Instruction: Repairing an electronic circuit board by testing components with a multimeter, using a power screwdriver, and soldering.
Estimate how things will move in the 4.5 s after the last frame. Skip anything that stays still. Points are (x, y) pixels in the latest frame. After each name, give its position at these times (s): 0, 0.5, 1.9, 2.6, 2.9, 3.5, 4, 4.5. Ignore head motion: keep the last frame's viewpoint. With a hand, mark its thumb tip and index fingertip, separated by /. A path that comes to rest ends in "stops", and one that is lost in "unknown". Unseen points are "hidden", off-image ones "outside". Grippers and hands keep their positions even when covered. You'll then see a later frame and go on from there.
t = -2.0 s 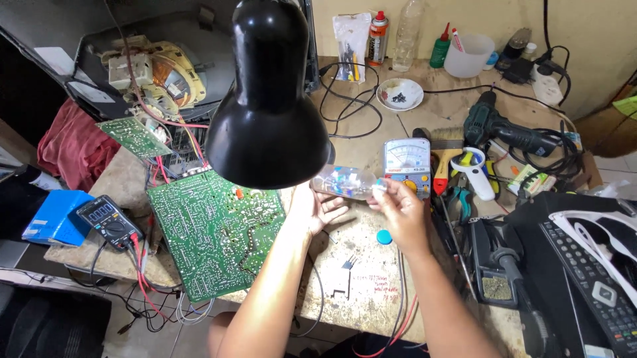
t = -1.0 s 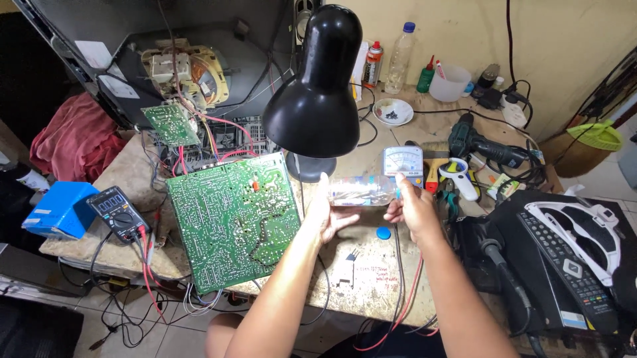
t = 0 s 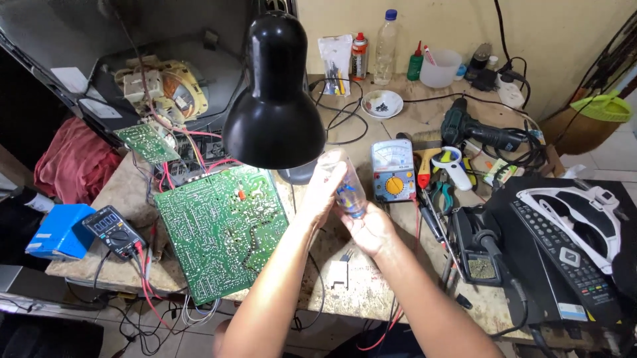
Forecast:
small clear plastic bottle with blue print: (344, 184) (339, 187) (350, 174) (339, 185) (344, 185) (344, 189) (357, 166) (362, 178)
left hand: (349, 161)/(332, 155) (320, 159)/(328, 163) (366, 169)/(335, 145) (322, 154)/(317, 160) (323, 157)/(324, 166) (326, 160)/(321, 175) (368, 164)/(337, 138) (364, 179)/(340, 140)
right hand: (360, 200)/(350, 198) (369, 209)/(353, 210) (370, 203)/(358, 199) (371, 214)/(358, 205) (369, 207)/(368, 209) (374, 193)/(369, 194) (360, 196)/(353, 196) (370, 192)/(360, 189)

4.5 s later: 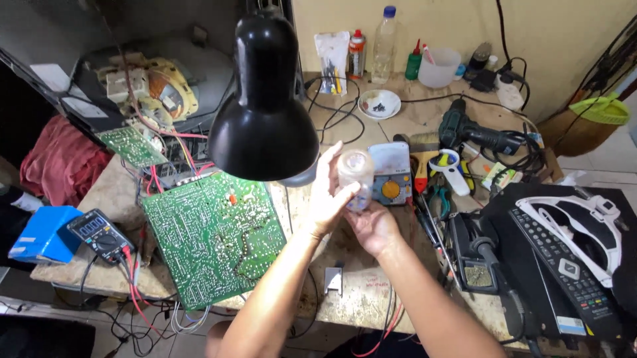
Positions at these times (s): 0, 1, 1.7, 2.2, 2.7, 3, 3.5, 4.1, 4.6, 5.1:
small clear plastic bottle with blue print: (355, 178) (322, 179) (326, 183) (331, 185) (324, 173) (319, 171) (329, 179) hidden hidden (319, 170)
teal and black cordless drill: (465, 127) (465, 127) (465, 127) (465, 127) (465, 127) (465, 127) (465, 127) (459, 128) (477, 118) (375, 331)
thin metal drill bit: hidden hidden (347, 214) (359, 222) (353, 229) stops
left hand: (357, 180)/(332, 137) (297, 162)/(316, 158) (303, 165)/(320, 163) (309, 171)/(323, 176) (312, 169)/(332, 167) (313, 167)/(329, 163) (316, 163)/(330, 161) (292, 226)/(304, 222) (325, 240)/(345, 241) (376, 301)/(361, 304)
right hand: (364, 190)/(353, 187) (362, 205)/(353, 190) (353, 222)/(360, 213) (368, 239)/(370, 226) (360, 236)/(359, 232) (366, 218)/(368, 215) (432, 86)/(445, 98) (470, 148)/(472, 121) (505, 133)/(500, 99) outside/(403, 312)

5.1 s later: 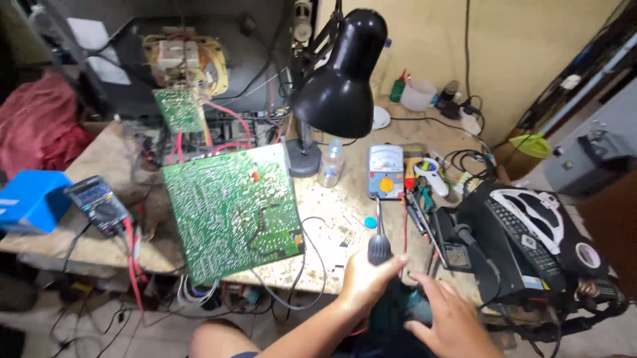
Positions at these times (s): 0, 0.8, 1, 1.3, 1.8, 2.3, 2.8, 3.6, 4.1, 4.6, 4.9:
teal and black cordless drill: (392, 293) outside outside outside outside outside (355, 348) (358, 349) stops
purple screwdriver bit: (379, 219) (372, 290) (375, 292) (369, 283) (377, 235) (378, 238) stops
thin metal drill bit: (358, 219) (358, 219) (358, 219) (358, 219) (358, 219) (356, 238) (353, 264) (373, 281) (360, 291) (354, 299) (353, 299)
left hand: (402, 260)/(387, 265) (384, 349)/(379, 337) (385, 357)/(377, 346) (380, 340)/(374, 324) (371, 339)/(362, 330) (363, 330)/(354, 321) (361, 323)/(352, 318) (357, 322)/(340, 300) (358, 322)/(339, 304) (364, 325)/(337, 310) (364, 323)/(337, 306)
right hand: (413, 327)/(413, 279) (349, 319)/(377, 315) (361, 331)/(374, 318) (378, 315)/(351, 294) (373, 243)/(374, 235) (363, 217)/(355, 219) (360, 259)/(353, 258) (389, 287)/(381, 293) (371, 282)/(357, 286) (358, 288)/(352, 297) (358, 293)/(354, 301)

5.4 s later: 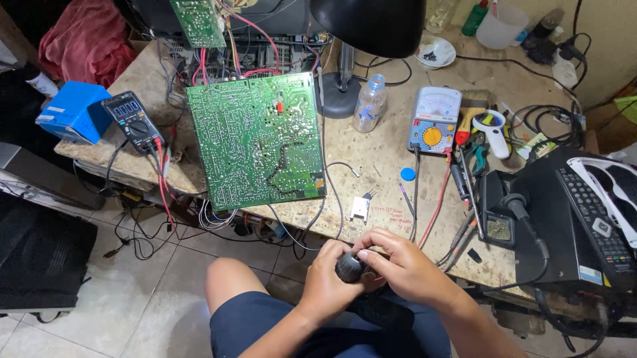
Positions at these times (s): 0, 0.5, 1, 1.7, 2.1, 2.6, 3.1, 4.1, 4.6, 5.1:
teal and black cordless drill: (362, 303) (360, 300) (358, 301) (353, 299) stops
thin metal drill bit: (356, 252) (352, 251) (351, 252) (345, 250) stops
left hand: (375, 277)/(353, 260) (367, 273)/(350, 258) (370, 276)/(352, 258) (367, 274)/(335, 256) (364, 272)/(343, 259) (360, 274)/(341, 257) (364, 272)/(331, 250) (356, 276)/(342, 256) stops
right hand: (362, 250)/(353, 255) (358, 247)/(345, 250) (354, 247)/(344, 250) (352, 245)/(345, 250) (351, 245)/(343, 248) (348, 243)/(342, 248) stops

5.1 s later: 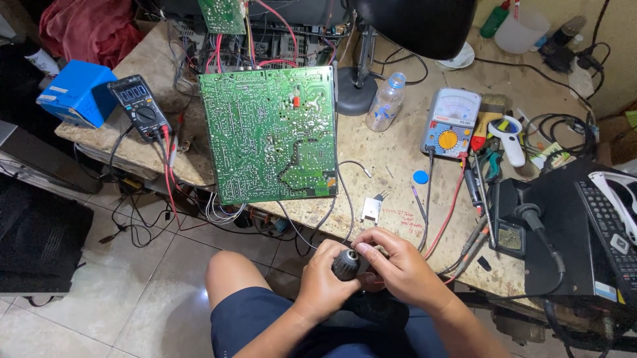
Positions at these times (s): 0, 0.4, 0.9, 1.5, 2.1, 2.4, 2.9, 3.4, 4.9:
teal and black cordless drill: (360, 302) (360, 304) (347, 319) (346, 314) (344, 317) (345, 320) (361, 329) (360, 331) (413, 186)
thin metal drill bit: (353, 253) (352, 252) (355, 252) (358, 253) (356, 256) (358, 260) (362, 278) (361, 292) hidden
left hand: (368, 277)/(353, 259) (374, 279)/(343, 263) (373, 283)/(365, 267) (357, 275)/(360, 270) (357, 276)/(359, 273) (361, 289)/(368, 281) (372, 320)/(375, 300) (377, 322)/(372, 301) (369, 222)/(372, 197)
right hand: (361, 246)/(354, 249) (360, 247)/(353, 250) (362, 240)/(350, 241) (362, 246)/(355, 251) (360, 251)/(354, 257) (363, 273)/(344, 257) (356, 308)/(341, 279) (358, 312)/(346, 287) (395, 205)/(405, 208)

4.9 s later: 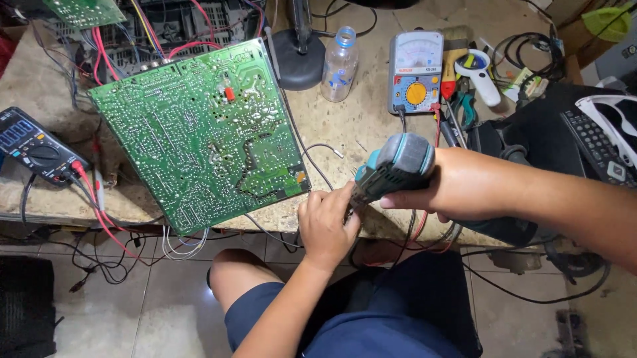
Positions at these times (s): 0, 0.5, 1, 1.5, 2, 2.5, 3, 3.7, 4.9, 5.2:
small metal heatsink with transistor: (350, 207) (352, 205) (351, 206) (351, 206) (349, 200) (348, 198) (349, 196) (345, 194) stops
left hand: (354, 210)/(352, 183) (357, 210)/(354, 181) (356, 210)/(352, 182) (356, 211)/(353, 182) (357, 211)/(341, 179) (357, 211)/(338, 179) (355, 208)/(338, 179) (350, 207)/(354, 176) stops
right hand: (383, 197)/(394, 195) (380, 194)/(397, 197) (377, 192)/(390, 191) (378, 198)/(392, 198) (370, 197)/(393, 201) (369, 203)/(392, 206) (378, 203)/(379, 195) (376, 203)/(374, 195) (380, 205)/(374, 192) (376, 208)/(387, 200)

